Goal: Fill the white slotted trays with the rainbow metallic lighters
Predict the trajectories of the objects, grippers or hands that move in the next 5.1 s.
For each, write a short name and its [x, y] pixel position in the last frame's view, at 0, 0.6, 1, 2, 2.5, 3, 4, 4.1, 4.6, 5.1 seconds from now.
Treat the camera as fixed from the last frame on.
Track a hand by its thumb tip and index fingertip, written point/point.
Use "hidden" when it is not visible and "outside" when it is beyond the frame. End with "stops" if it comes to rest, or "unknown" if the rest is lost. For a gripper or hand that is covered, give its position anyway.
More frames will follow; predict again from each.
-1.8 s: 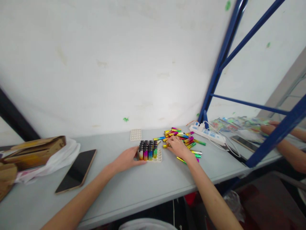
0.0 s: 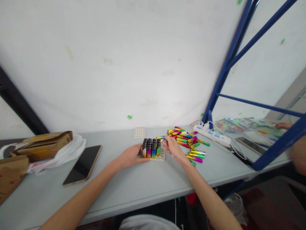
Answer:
silver and gold lighter: [166, 143] [168, 152] [158, 152] [155, 154] stops
blue and gold lighter: [161, 137] [161, 137] [161, 137] [161, 137] [173, 134] [169, 135] [171, 134] [171, 134] [169, 138] [168, 139]
right hand: [162, 136]/[167, 145] [161, 146]/[163, 147] [159, 153]/[160, 151] [163, 139]/[159, 135] [169, 132]/[167, 128] [167, 132]/[164, 132] [164, 132]/[166, 139] [165, 131]/[166, 138] [167, 129]/[170, 143] [167, 134]/[170, 144]

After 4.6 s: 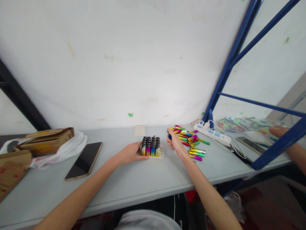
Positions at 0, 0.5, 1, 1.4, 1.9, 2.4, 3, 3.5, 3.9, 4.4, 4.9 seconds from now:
white slotted tray with lighters: [153, 153] [153, 153] [153, 153] [153, 153] [153, 153] [146, 153] [141, 151] [156, 153] stops
blue and gold lighter: [170, 137] [169, 137] [167, 137] [163, 140] [162, 142] stops
silver and gold lighter: hidden hidden hidden hidden hidden hidden [161, 140] [171, 137] [176, 132] [172, 137] [171, 137]
left hand: [149, 158]/[146, 149] [149, 158]/[146, 149] [149, 158]/[145, 149] [149, 158]/[146, 149] [148, 158]/[146, 149] [140, 158]/[136, 150] [135, 156]/[130, 149] [152, 157]/[145, 151] [151, 158]/[143, 151] stops
right hand: [168, 128]/[171, 141] [168, 133]/[170, 143] [166, 129]/[165, 141] [161, 138]/[161, 139] [162, 143]/[161, 141] [166, 139]/[162, 135] [163, 142]/[155, 139] [169, 132]/[167, 139] [171, 128]/[173, 135] [167, 136]/[172, 142] [165, 135]/[172, 143]

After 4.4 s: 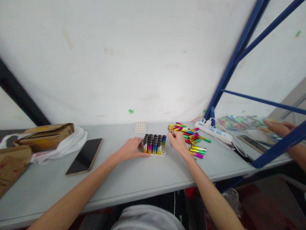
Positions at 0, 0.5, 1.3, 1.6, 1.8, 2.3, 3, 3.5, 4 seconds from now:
silver and gold lighter: [173, 134] [172, 134] [171, 139] [166, 141] [164, 144] stops
green and gold lighter: hidden hidden hidden [189, 156] [189, 156] [189, 156] [189, 156] [182, 151] [174, 132]
right hand: [168, 133]/[173, 139] [167, 132]/[173, 140] [167, 131]/[168, 136] [165, 138]/[168, 141] [163, 142]/[164, 144] [164, 142]/[167, 146] [173, 142]/[176, 144] [177, 148]/[178, 146] [169, 131]/[168, 131]

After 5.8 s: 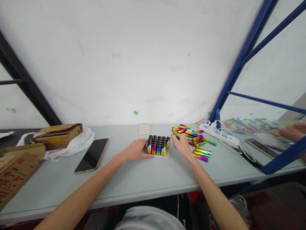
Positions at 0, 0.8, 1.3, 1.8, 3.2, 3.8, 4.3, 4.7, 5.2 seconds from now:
green and gold lighter: [176, 136] [172, 145] [168, 147] stops
right hand: [170, 134]/[176, 142] [169, 140]/[169, 141] [169, 145]/[168, 143] [169, 146]/[170, 142] [179, 129]/[176, 130] [181, 124]/[177, 129] [173, 127]/[176, 139] [174, 128]/[177, 139] [172, 127]/[174, 139]

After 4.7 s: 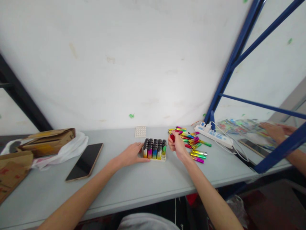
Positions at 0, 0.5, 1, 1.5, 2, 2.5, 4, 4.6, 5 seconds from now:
red and gold lighter: [173, 137] [171, 137] [169, 145] [164, 152] stops
pink and gold lighter: hidden hidden hidden hidden hidden hidden hidden [186, 136] [189, 126]
right hand: [170, 131]/[173, 141] [168, 130]/[170, 141] [166, 143]/[165, 145] [163, 149]/[167, 148] [164, 153]/[169, 153] [171, 148]/[174, 148] [194, 131]/[190, 129] [187, 138]/[186, 137] [190, 127]/[188, 127]

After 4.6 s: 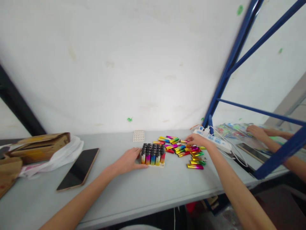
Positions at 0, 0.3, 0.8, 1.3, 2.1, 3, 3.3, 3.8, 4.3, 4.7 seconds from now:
white slotted tray with lighters: [153, 161] [153, 161] [153, 161] [153, 161] [153, 161] [153, 161] [153, 161] [154, 161] [141, 161] [129, 161]
pink and gold lighter: [185, 141] [187, 131] [175, 142] [174, 143] [173, 145] [163, 162] [162, 163] [163, 160] [154, 159] [154, 159]
left hand: [148, 166]/[143, 158] [149, 167]/[143, 158] [148, 167]/[143, 158] [148, 166]/[143, 158] [149, 166]/[144, 157] [149, 166]/[145, 156] [149, 167]/[146, 155] [149, 166]/[144, 157] [134, 166]/[132, 158] [123, 168]/[119, 162]
right hand: [187, 143]/[186, 142] [190, 132]/[188, 131] [174, 134]/[171, 140] [170, 135]/[173, 144] [168, 141]/[170, 148] [163, 158]/[163, 160] [163, 163]/[161, 163] [161, 164]/[171, 168] [158, 141]/[160, 135] [155, 147]/[154, 140]

